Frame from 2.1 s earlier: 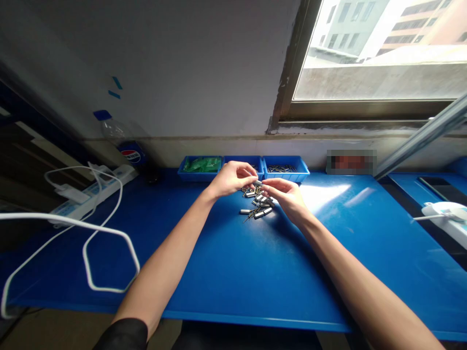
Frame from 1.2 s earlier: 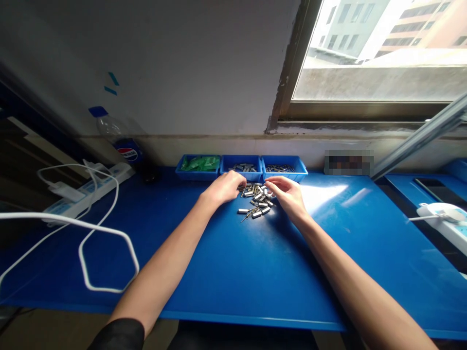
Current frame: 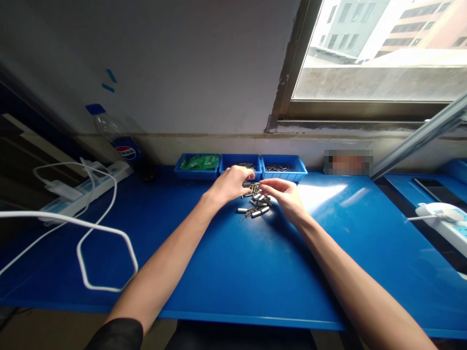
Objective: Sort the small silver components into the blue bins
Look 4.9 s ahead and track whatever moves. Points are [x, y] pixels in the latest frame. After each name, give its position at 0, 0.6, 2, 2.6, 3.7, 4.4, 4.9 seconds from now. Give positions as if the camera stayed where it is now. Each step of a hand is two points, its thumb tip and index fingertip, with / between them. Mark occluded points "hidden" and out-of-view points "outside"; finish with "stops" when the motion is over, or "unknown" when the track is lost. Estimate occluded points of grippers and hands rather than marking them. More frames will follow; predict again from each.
left hand: [250, 189]/[254, 182] [234, 187]/[244, 184] [238, 189]/[244, 187] [237, 189]/[246, 186] [251, 187]/[254, 180] [237, 189]/[244, 188] [245, 185]/[252, 181]
right hand: [261, 187]/[260, 185] [269, 181]/[269, 175] [270, 180]/[271, 173] [268, 182]/[267, 178] [262, 185]/[261, 183] [271, 179]/[272, 177] [265, 183]/[265, 179]

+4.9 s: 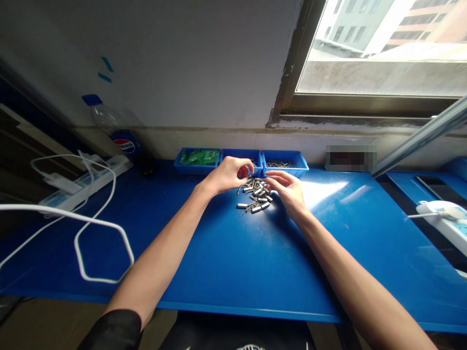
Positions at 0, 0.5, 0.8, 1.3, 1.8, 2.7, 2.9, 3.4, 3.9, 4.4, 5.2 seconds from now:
left hand: [245, 180]/[253, 176] [250, 182]/[259, 179] [251, 181]/[259, 179] [248, 184]/[251, 178] [232, 191]/[243, 184] [250, 178]/[259, 170] [250, 179]/[258, 172] [240, 183]/[249, 181] [234, 182]/[246, 178] [260, 175]/[256, 171] [246, 179]/[248, 178]
right hand: [266, 179]/[266, 174] [262, 181]/[260, 177] [263, 181]/[261, 179] [266, 178]/[266, 174] [270, 175]/[272, 169] [262, 182]/[260, 177] [263, 180]/[261, 178] [272, 174]/[273, 170] [272, 175]/[272, 172] [267, 178]/[266, 172] [293, 165]/[294, 157]

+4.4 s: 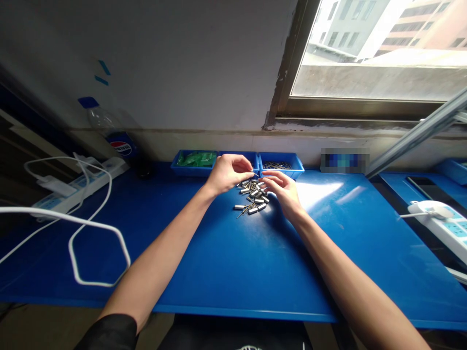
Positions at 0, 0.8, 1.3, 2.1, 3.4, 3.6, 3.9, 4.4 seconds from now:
left hand: [256, 176]/[253, 172] [244, 181]/[245, 180] [244, 183]/[244, 180] [235, 184]/[243, 182] [238, 187]/[246, 188] [239, 189]/[244, 191] [237, 187]/[239, 191] [249, 179]/[249, 177]
right hand: [263, 179]/[263, 174] [288, 166]/[290, 159] [332, 168]/[340, 163] [263, 171]/[258, 180] [268, 176]/[271, 164] [267, 177]/[269, 170] [268, 177]/[268, 171] [261, 183]/[261, 175]

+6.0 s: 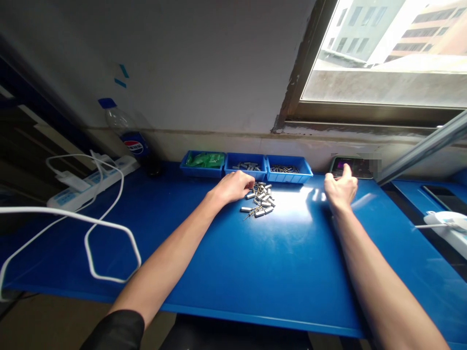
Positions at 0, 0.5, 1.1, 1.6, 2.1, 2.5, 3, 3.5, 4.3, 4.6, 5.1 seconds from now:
small silver component: hidden hidden hidden [264, 181] [281, 174] hidden hidden hidden hidden hidden hidden
left hand: [246, 190]/[251, 191] [246, 191]/[250, 192] [244, 184]/[248, 184] [263, 183]/[261, 177] [244, 189]/[251, 187] [242, 189]/[245, 193] [258, 185]/[258, 180] [255, 188]/[257, 184] [244, 187]/[253, 185] [259, 186]/[264, 178] [246, 164]/[246, 162]
right hand: [329, 176]/[347, 165] [335, 175]/[348, 167] [292, 168]/[290, 162] [269, 182]/[268, 181] [281, 176]/[285, 164] [280, 176]/[281, 167] [271, 182]/[268, 176] [268, 184]/[267, 182] [278, 177]/[276, 175] [267, 185]/[265, 181] [268, 184]/[267, 182]

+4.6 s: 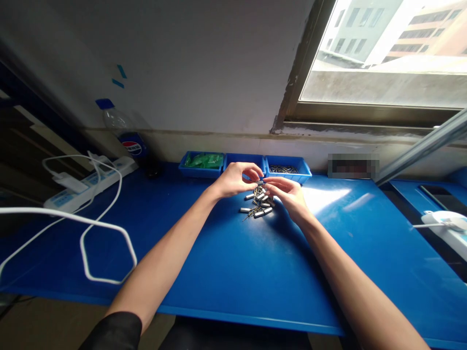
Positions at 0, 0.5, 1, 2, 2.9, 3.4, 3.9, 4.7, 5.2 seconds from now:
left hand: [258, 186]/[263, 179] [244, 164]/[245, 163] [252, 190]/[262, 190] [261, 184]/[265, 179] [252, 182]/[259, 183] [263, 182]/[266, 173] [244, 192]/[254, 188] [252, 184]/[253, 185] [261, 187]/[260, 182]
right hand: [266, 185]/[264, 182] [267, 184]/[266, 182] [273, 181]/[271, 180] [266, 187]/[263, 183] [280, 176]/[278, 172] [268, 185]/[267, 180] [277, 178]/[279, 168] [277, 178]/[274, 174] [268, 185]/[265, 182]

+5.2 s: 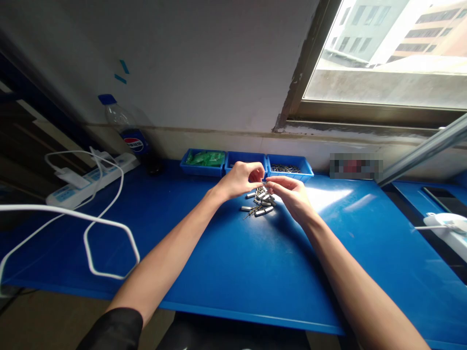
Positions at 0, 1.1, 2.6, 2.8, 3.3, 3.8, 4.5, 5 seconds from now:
left hand: [262, 186]/[262, 181] [259, 186]/[263, 181] [254, 189]/[265, 188] [253, 188]/[259, 188] [255, 184]/[258, 182] [257, 188]/[260, 181] [250, 187]/[255, 184] [254, 187]/[258, 176]
right hand: [269, 184]/[266, 181] [267, 186]/[265, 183] [278, 178]/[276, 180] [277, 180]/[274, 181] [270, 183]/[267, 179] [270, 181]/[267, 179] [276, 179]/[273, 176] [263, 189]/[259, 186]

